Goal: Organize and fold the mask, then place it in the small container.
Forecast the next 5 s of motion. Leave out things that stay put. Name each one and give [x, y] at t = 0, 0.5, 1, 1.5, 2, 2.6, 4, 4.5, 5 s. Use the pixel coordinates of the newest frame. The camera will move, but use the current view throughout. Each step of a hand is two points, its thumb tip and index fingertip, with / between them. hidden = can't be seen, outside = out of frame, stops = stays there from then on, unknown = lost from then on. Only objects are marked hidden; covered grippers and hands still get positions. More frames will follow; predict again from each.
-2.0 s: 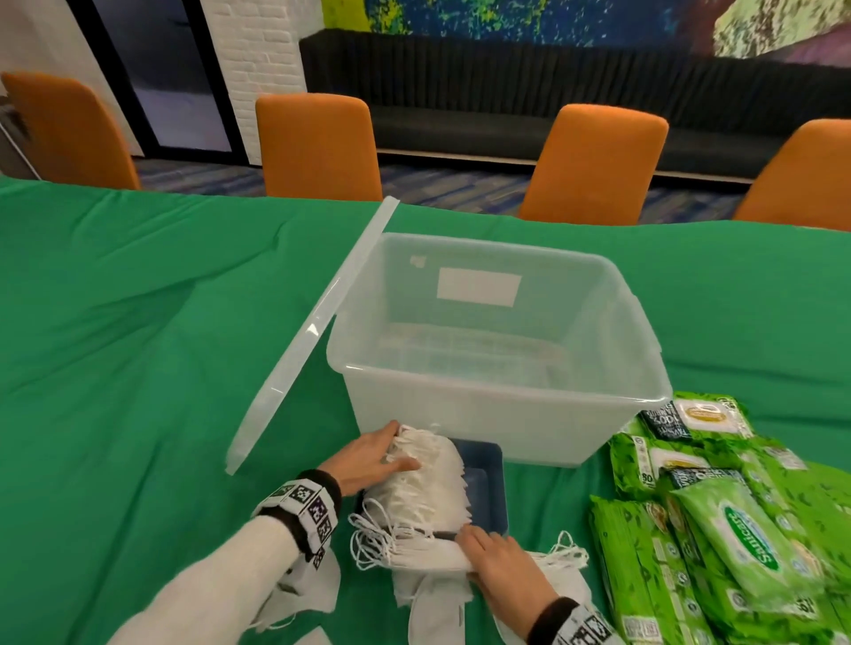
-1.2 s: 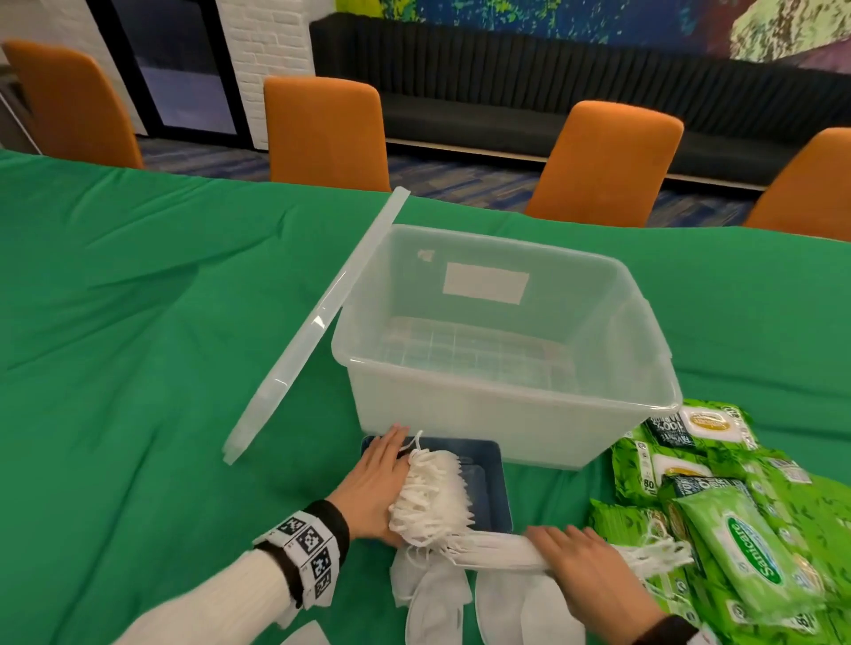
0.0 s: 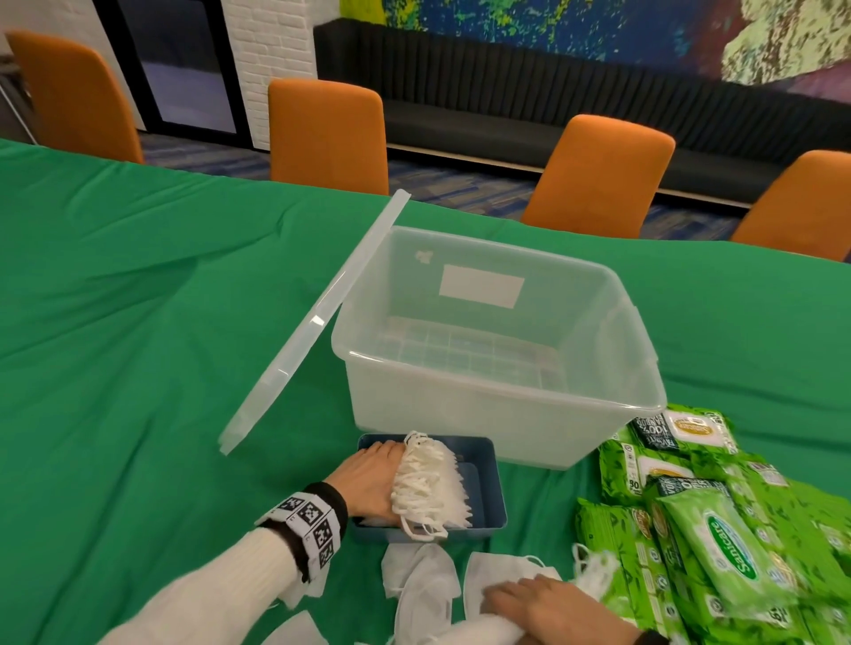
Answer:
thick stack of folded white masks: [428, 485] [425, 470] [422, 462] [419, 460] [420, 451] [425, 456] [425, 456] [425, 456] [418, 463]
bundle of flat white masks: [495, 628] [444, 585] [435, 554] [428, 569] [423, 527] [417, 501] [422, 521] [424, 520] [433, 523]
left hand: [418, 522]/[408, 457] [415, 489]/[406, 435] [408, 491]/[397, 515] [363, 491]/[419, 484] [382, 501]/[417, 494] [400, 523]/[403, 500] [364, 486]/[372, 496] [375, 494]/[387, 493] [384, 442]/[383, 453]
right hand: [509, 630]/[480, 610] [471, 578]/[440, 550] [462, 554]/[436, 525] [459, 575]/[431, 539] [441, 548]/[421, 523] [437, 510]/[426, 481] [475, 519]/[472, 514] [480, 519]/[473, 517] [452, 439]/[455, 458]

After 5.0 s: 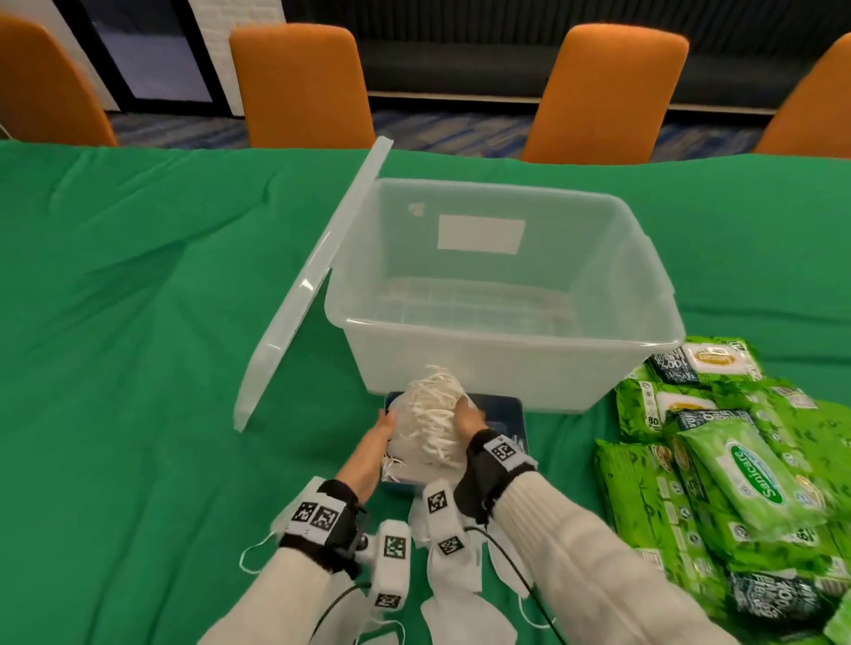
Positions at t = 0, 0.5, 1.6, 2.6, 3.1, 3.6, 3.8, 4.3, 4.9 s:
white folded face mask: [455, 565] [455, 565] [459, 562] [374, 570] [371, 574] [394, 563] [399, 572] [408, 575] [450, 594]
white folded face mask: [468, 621] [468, 621] [468, 621] [468, 621] [463, 636] [518, 571] [537, 570] [543, 571] [464, 494]
left hand: [393, 405]/[395, 415] [395, 401]/[412, 409] [451, 561]/[438, 557] [353, 565]/[367, 545] [348, 572]/[369, 511] [377, 565]/[391, 507] [387, 569]/[394, 509] [393, 568]/[403, 510] [433, 578]/[449, 542]
right hand: [463, 394]/[469, 413] [467, 393]/[474, 413] [512, 550]/[507, 546] [460, 585]/[472, 572] [509, 624]/[500, 615] [538, 580]/[540, 584] [551, 537]/[562, 539] [554, 527]/[560, 531] [506, 539]/[503, 518]

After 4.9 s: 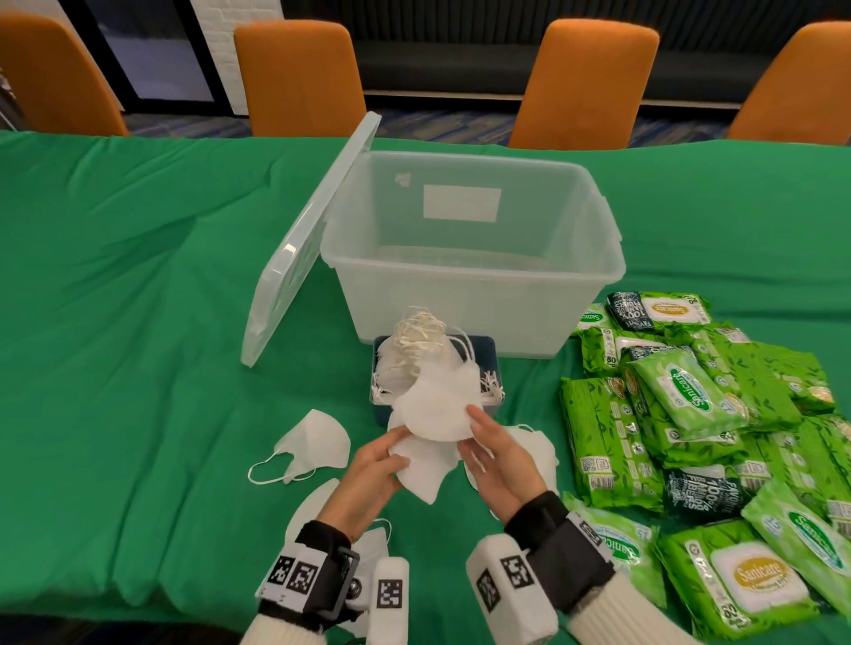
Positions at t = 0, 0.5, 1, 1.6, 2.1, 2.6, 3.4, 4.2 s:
white folded face mask: [423, 463] [395, 462] [366, 428] [402, 486] [242, 505] [234, 488] [387, 443] [393, 494]
white folded face mask: [439, 400] [422, 424] [434, 443] [415, 475] [242, 505] [234, 488] [386, 443] [394, 493]
white folded face mask: [314, 443] [314, 443] [314, 443] [314, 443] [299, 435] [288, 415] [385, 429] [401, 491]
left hand: [410, 457]/[424, 430] [387, 426]/[399, 413] [359, 421]/[368, 406] [412, 445]/[421, 436] [230, 498]/[240, 485] [214, 478]/[222, 477] [372, 423]/[400, 423] [394, 463]/[400, 465]
right hand: [470, 423]/[467, 407] [448, 440]/[450, 433] [479, 441]/[456, 420] [405, 435]/[409, 418] [330, 447]/[345, 430] [321, 419]/[324, 416] [383, 464]/[369, 452] [399, 463]/[408, 464]

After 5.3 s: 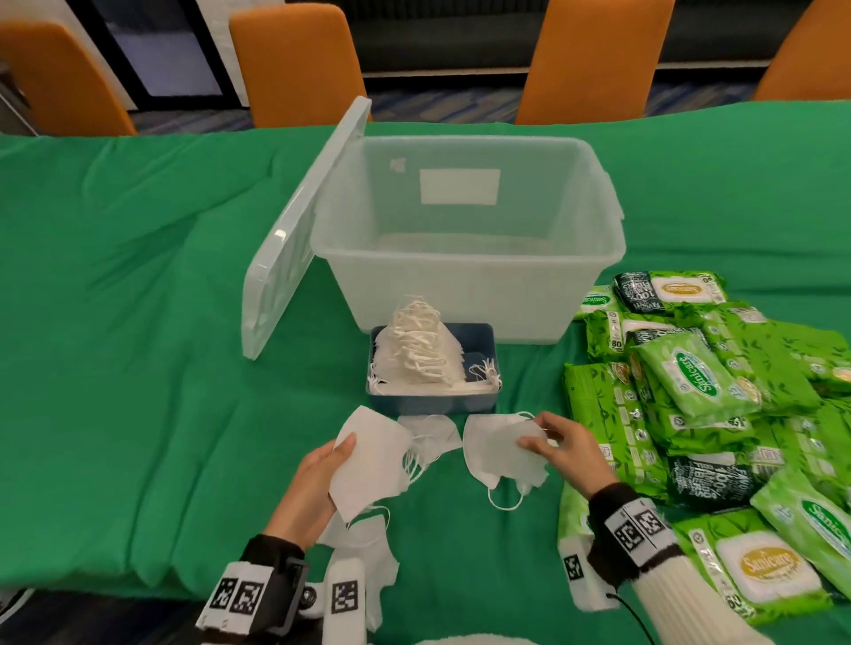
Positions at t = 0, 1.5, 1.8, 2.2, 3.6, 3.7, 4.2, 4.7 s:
white folded face mask: [370, 460] [334, 473] [343, 471] [325, 475] [410, 435] [410, 435] [396, 438] [357, 444]
white folded face mask: [370, 460] [334, 473] [343, 471] [325, 475] [410, 435] [410, 435] [396, 438] [357, 444]
white folded face mask: [370, 460] [334, 474] [343, 471] [326, 475] [409, 436] [409, 436] [395, 439] [356, 445]
white folded face mask: [516, 451] [337, 470] [342, 470] [325, 475] [411, 435] [411, 435] [397, 438] [357, 443]
white folded face mask: hidden [523, 444] [523, 444] [525, 439] [410, 436] [410, 436] [393, 442] [354, 448]
white folded face mask: [481, 446] [481, 446] [481, 446] [485, 446] [474, 562] [474, 562] [474, 562] [483, 554]
left hand: [355, 438]/[373, 441] [318, 455]/[332, 453] [329, 455]/[341, 451] [312, 459]/[323, 453] [383, 419]/[409, 419] [380, 417]/[408, 418] [378, 422]/[390, 415] [341, 430]/[352, 423]
right hand: [518, 440]/[529, 438] [409, 472]/[407, 453] [433, 469]/[434, 458] [520, 512]/[492, 469] [405, 469]/[392, 454] [406, 472]/[393, 453] [436, 441]/[426, 420] [487, 532]/[491, 515]

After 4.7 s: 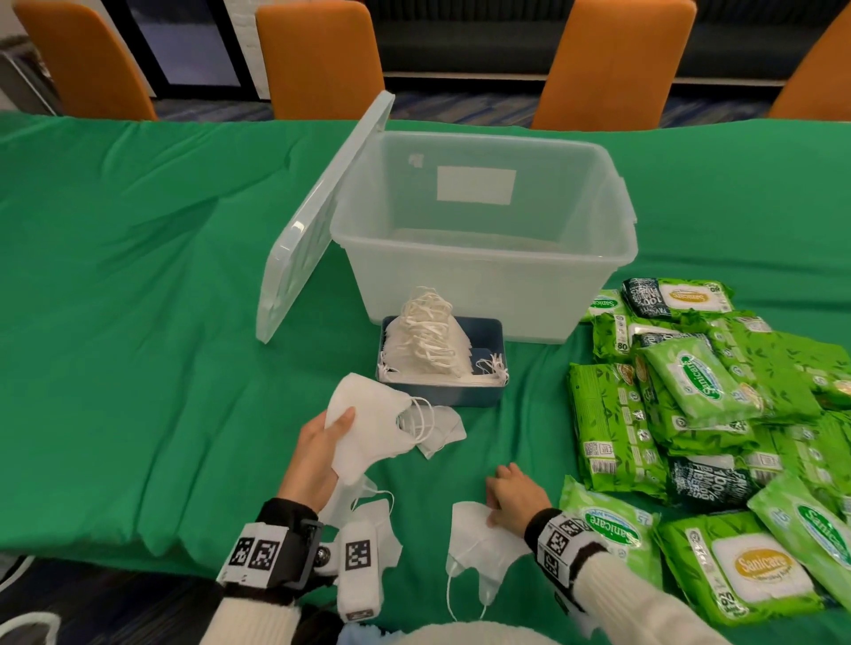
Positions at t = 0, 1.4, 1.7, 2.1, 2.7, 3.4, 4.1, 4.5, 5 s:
white folded face mask: [367, 424] [415, 398] [396, 413] [410, 429] [400, 466] [349, 474] [328, 463] [355, 452] [384, 426]
white folded face mask: [367, 424] [415, 398] [396, 413] [410, 429] [400, 466] [349, 474] [328, 463] [355, 452] [384, 426]
white folded face mask: [367, 424] [415, 398] [396, 413] [410, 429] [400, 466] [349, 474] [328, 463] [355, 452] [384, 426]
white folded face mask: [367, 424] [415, 398] [396, 413] [410, 429] [400, 466] [349, 474] [328, 463] [355, 452] [384, 426]
white folded face mask: [367, 424] [414, 398] [394, 412] [410, 428] [399, 465] [346, 468] [324, 454] [352, 446] [381, 421]
white folded face mask: [483, 540] [419, 387] [394, 412] [410, 428] [399, 465] [348, 471] [326, 458] [353, 448] [382, 422]
white folded face mask: [440, 428] [440, 428] [440, 428] [440, 428] [440, 428] [440, 428] [416, 408] [431, 418] [384, 422]
left hand: [352, 410]/[364, 404] [394, 394]/[419, 389] [388, 397]/[400, 389] [398, 415]/[411, 397] [394, 432]/[391, 426] [335, 455]/[345, 463] [318, 444]/[327, 446] [346, 434]/[354, 437] [393, 411]/[398, 398]
right hand: [486, 521]/[492, 505] [397, 404]/[409, 413] [423, 397]/[419, 385] [420, 408]/[413, 370] [393, 457]/[391, 439] [402, 471]/[407, 465] [417, 425]/[419, 425] [448, 374]/[457, 387] [417, 415]/[443, 401]

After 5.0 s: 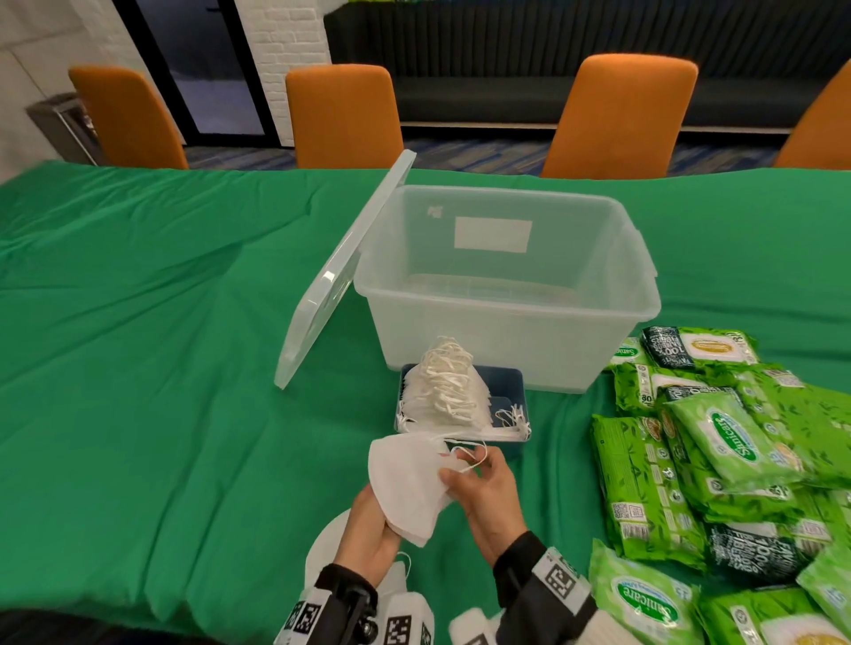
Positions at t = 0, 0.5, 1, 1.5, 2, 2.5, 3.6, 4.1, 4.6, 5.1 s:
white folded face mask: [407, 485] [409, 478] [396, 481] [322, 484] [345, 496] [389, 493] [406, 494] [404, 498] [353, 488] [298, 482]
white folded face mask: [407, 485] [409, 478] [396, 481] [322, 484] [345, 496] [389, 493] [406, 494] [404, 498] [353, 488] [298, 482]
white folded face mask: [407, 485] [409, 478] [396, 481] [322, 484] [345, 496] [389, 493] [406, 494] [404, 498] [353, 488] [298, 482]
white folded face mask: [407, 485] [409, 478] [396, 481] [322, 484] [345, 496] [389, 493] [406, 494] [404, 498] [353, 488] [298, 482]
white folded face mask: [407, 485] [409, 478] [396, 481] [322, 484] [345, 496] [389, 493] [406, 494] [404, 498] [353, 488] [298, 482]
white folded face mask: [407, 485] [409, 478] [396, 481] [322, 484] [345, 496] [389, 493] [406, 494] [404, 498] [353, 488] [298, 482]
white folded face mask: [408, 484] [408, 479] [395, 482] [321, 486] [344, 498] [388, 496] [406, 496] [404, 500] [352, 491] [296, 483]
white folded face mask: [384, 595] [384, 595] [384, 595] [373, 625] [422, 541] [482, 449] [408, 500] [404, 502] [352, 492] [296, 483]
left hand: [416, 471]/[420, 455] [384, 451]/[410, 452] [386, 468]/[391, 459] [313, 472]/[320, 466] [338, 481]/[343, 478] [385, 479]/[387, 473] [383, 476]/[409, 474] [401, 480]/[406, 479] [344, 470]/[352, 469] [286, 466]/[295, 459]
right hand: [440, 474]/[467, 460] [438, 473]/[466, 458] [452, 469]/[472, 452] [391, 582]/[419, 591] [432, 549]/[431, 543] [490, 473]/[482, 449] [450, 512]/[407, 498] [449, 478]/[443, 420] [418, 491]/[416, 454] [378, 540]/[392, 519]

